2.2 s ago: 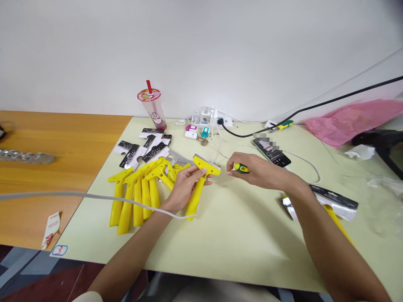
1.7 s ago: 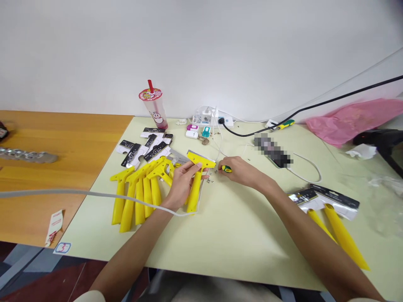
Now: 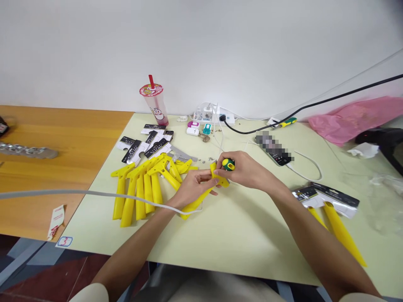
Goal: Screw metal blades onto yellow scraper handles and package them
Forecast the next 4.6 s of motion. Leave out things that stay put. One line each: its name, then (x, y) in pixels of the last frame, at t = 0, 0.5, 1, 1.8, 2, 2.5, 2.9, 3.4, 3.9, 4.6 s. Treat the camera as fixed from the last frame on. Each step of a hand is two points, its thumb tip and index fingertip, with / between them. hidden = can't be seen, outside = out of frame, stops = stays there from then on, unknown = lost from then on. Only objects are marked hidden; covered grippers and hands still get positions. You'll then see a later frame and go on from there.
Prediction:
yellow scraper handle: (204, 192) (187, 169) (183, 167) (195, 174) (200, 181) (203, 184) (204, 190) (208, 181) (207, 171) (225, 144)
green and yellow screwdriver: (229, 165) (234, 164) (219, 174) (235, 161) (233, 165) (233, 163) (237, 164) (257, 149) (253, 147) (234, 159)
metal scraper blade: (190, 145) (182, 140) (176, 137) (196, 147) (203, 152) (208, 156) (214, 160) (229, 154) (233, 169) (229, 168)
left hand: (224, 179)/(225, 180) (185, 149)/(184, 151) (179, 148)/(178, 149) (200, 156)/(199, 158) (208, 163)/(209, 163) (213, 168)/(214, 166) (221, 173)/(210, 171) (226, 162)/(215, 163) (225, 150)/(209, 151) (253, 120)/(234, 119)
right hand: (217, 171)/(219, 172) (222, 168)/(223, 169) (215, 178)/(214, 181) (218, 164)/(219, 167) (216, 165)/(217, 167) (218, 167)/(220, 166) (222, 175)/(226, 175) (230, 156)/(241, 160) (238, 153)/(241, 155) (226, 164)/(233, 161)

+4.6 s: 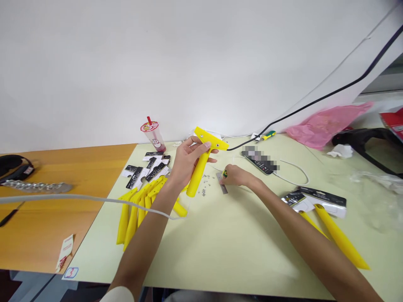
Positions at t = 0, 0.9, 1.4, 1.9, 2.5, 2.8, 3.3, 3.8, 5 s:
yellow scraper handle: (201, 162) (193, 165) (205, 181) (218, 195) (219, 196) (218, 193) (215, 184) (220, 175) (227, 166)
green and yellow screwdriver: (225, 174) (234, 174) (278, 143) (262, 157) (261, 159) (260, 160) (256, 161) (256, 157) (261, 153)
metal scraper blade: (222, 183) (229, 183) (253, 146) (245, 166) (243, 169) (241, 171) (240, 170) (241, 164) (240, 155)
left hand: (214, 143)/(206, 143) (210, 150)/(201, 150) (226, 172)/(218, 171) (242, 193)/(233, 187) (240, 194)/(233, 189) (239, 190)/(233, 185) (235, 177)/(228, 173) (236, 168)/(224, 150) (225, 169)/(235, 174)
right hand: (218, 180)/(225, 176) (227, 186)/(231, 184) (247, 147)/(263, 154) (236, 168)/(253, 170) (237, 172)/(251, 173) (237, 174)/(249, 175) (234, 174)/(246, 176) (231, 164)/(243, 171) (231, 157)/(245, 165)

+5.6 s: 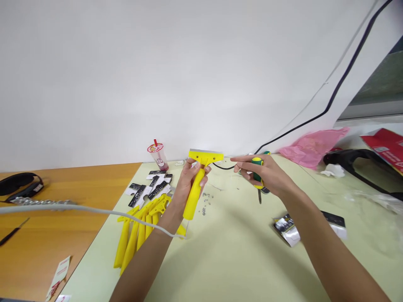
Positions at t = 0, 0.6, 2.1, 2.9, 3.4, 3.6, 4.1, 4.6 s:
yellow scraper handle: (198, 180) (200, 205) (205, 221) (208, 223) (208, 224) (207, 223) (203, 218) (198, 213)
green and yellow screwdriver: (258, 170) (248, 180) (233, 181) (224, 189) (222, 189) (221, 189) (214, 182) (207, 182)
metal scraper blade: (207, 151) (208, 178) (218, 194) (221, 196) (221, 197) (219, 196) (212, 192) hidden
left hand: (202, 163)/(196, 160) (204, 188)/(197, 186) (211, 203)/(208, 199) (214, 205)/(212, 201) (215, 205)/(212, 202) (214, 204)/(211, 201) (209, 199)/(204, 197) (203, 196)/(199, 194)
right hand: (235, 163)/(232, 162) (220, 178)/(222, 178) (212, 186)/(223, 183) (224, 174)/(233, 188) (221, 177)/(229, 188) (217, 189)/(222, 188) (212, 188)/(210, 168) (203, 187)/(200, 170)

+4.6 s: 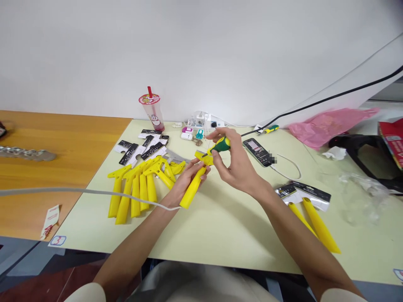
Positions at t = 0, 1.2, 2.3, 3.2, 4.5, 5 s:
yellow scraper handle: (197, 179) (187, 178) stops
green and yellow screwdriver: (219, 147) (195, 139) (198, 140) (196, 142) (197, 146) (199, 144)
left hand: (206, 163)/(199, 160) (194, 162)/(189, 160) stops
right hand: (213, 152)/(213, 131) (191, 148)/(180, 132) (193, 149)/(186, 134) (192, 151)/(183, 134) (195, 152)/(186, 143) (194, 153)/(191, 141)

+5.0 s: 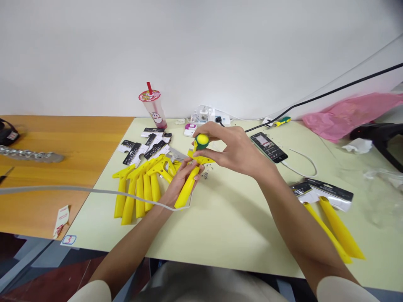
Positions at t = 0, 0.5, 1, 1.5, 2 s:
left hand: (198, 161)/(192, 160) (196, 160)/(189, 157) (195, 160)/(189, 157) (195, 159)/(187, 158) (192, 157)/(183, 157)

